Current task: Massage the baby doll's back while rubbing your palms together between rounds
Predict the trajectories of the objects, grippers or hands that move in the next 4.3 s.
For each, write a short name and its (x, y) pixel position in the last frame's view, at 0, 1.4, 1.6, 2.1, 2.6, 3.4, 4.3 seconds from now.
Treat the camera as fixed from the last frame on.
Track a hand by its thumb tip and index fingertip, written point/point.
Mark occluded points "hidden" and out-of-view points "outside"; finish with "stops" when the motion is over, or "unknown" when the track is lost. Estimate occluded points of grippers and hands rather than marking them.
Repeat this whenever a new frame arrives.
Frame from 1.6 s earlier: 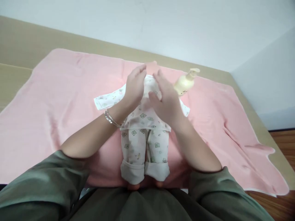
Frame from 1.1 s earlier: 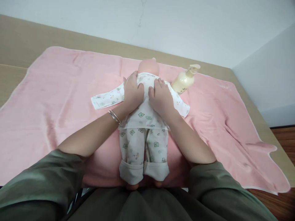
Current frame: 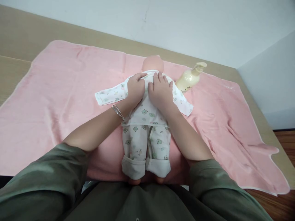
left hand: (141, 82)/(148, 75) (147, 81)/(146, 85) (152, 86)/(149, 85) (147, 81)/(146, 82) (147, 83)/(148, 84) (149, 85)/(148, 80) (150, 84)/(148, 85)
right hand: (150, 84)/(153, 74) (152, 86)/(155, 84) (155, 83)/(156, 81) (155, 83)/(155, 86) (154, 86)/(155, 95) (155, 82)/(156, 78) (154, 88)/(155, 96)

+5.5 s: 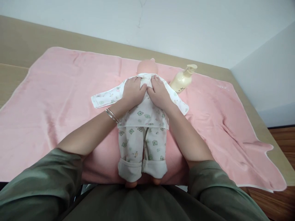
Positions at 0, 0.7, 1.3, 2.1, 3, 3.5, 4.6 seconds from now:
left hand: (143, 82)/(143, 81) (139, 78)/(140, 78) (141, 81)/(139, 77) (140, 80)/(142, 82) (143, 88)/(146, 88) (129, 63)/(133, 56) (131, 65)/(136, 53)
right hand: (148, 86)/(150, 76) (146, 94)/(145, 89) (150, 90)/(150, 88) (145, 90)/(150, 81) (148, 85)/(149, 85) (143, 88)/(144, 74) (140, 92)/(138, 81)

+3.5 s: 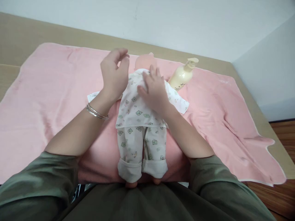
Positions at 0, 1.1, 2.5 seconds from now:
left hand: (125, 58)/(129, 50) (127, 60)/(132, 46) (174, 42)/(191, 46)
right hand: (142, 85)/(142, 70) (138, 89)/(136, 77) (183, 51)/(176, 53)

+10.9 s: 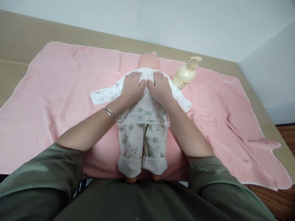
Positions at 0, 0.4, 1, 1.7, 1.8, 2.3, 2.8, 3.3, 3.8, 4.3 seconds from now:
left hand: (142, 79)/(144, 76) (147, 86)/(148, 77) (146, 87)/(146, 76) (147, 86)/(150, 82) (145, 83)/(147, 83) (143, 79)/(143, 81) (146, 85)/(146, 79) (142, 78)/(141, 80) (142, 80)/(143, 82) (145, 84)/(145, 85)
right hand: (149, 80)/(154, 72) (151, 78)/(151, 76) (153, 77)/(154, 76) (152, 77)/(151, 83) (152, 78)/(153, 88) (150, 78)/(150, 83) (149, 78)/(150, 79) (147, 85)/(149, 90) (147, 82)/(148, 86) (149, 78)/(149, 77)

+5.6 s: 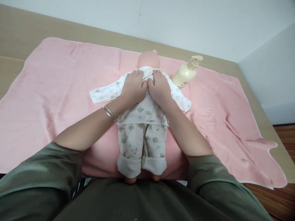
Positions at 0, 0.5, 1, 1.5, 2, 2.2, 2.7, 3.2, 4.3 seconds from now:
left hand: (143, 80)/(147, 77) (144, 78)/(146, 75) (143, 79)/(144, 73) (147, 89)/(149, 78) (145, 81)/(145, 75) (146, 85)/(147, 75) (146, 83)/(148, 78) (142, 77)/(143, 78) (141, 76)/(141, 77)
right hand: (150, 79)/(149, 73) (151, 79)/(149, 81) (150, 80)/(152, 72) (155, 78)/(154, 75) (151, 84)/(146, 81) (153, 80)/(147, 77) (152, 80)/(148, 77) (148, 88)/(145, 77) (146, 83)/(150, 72)

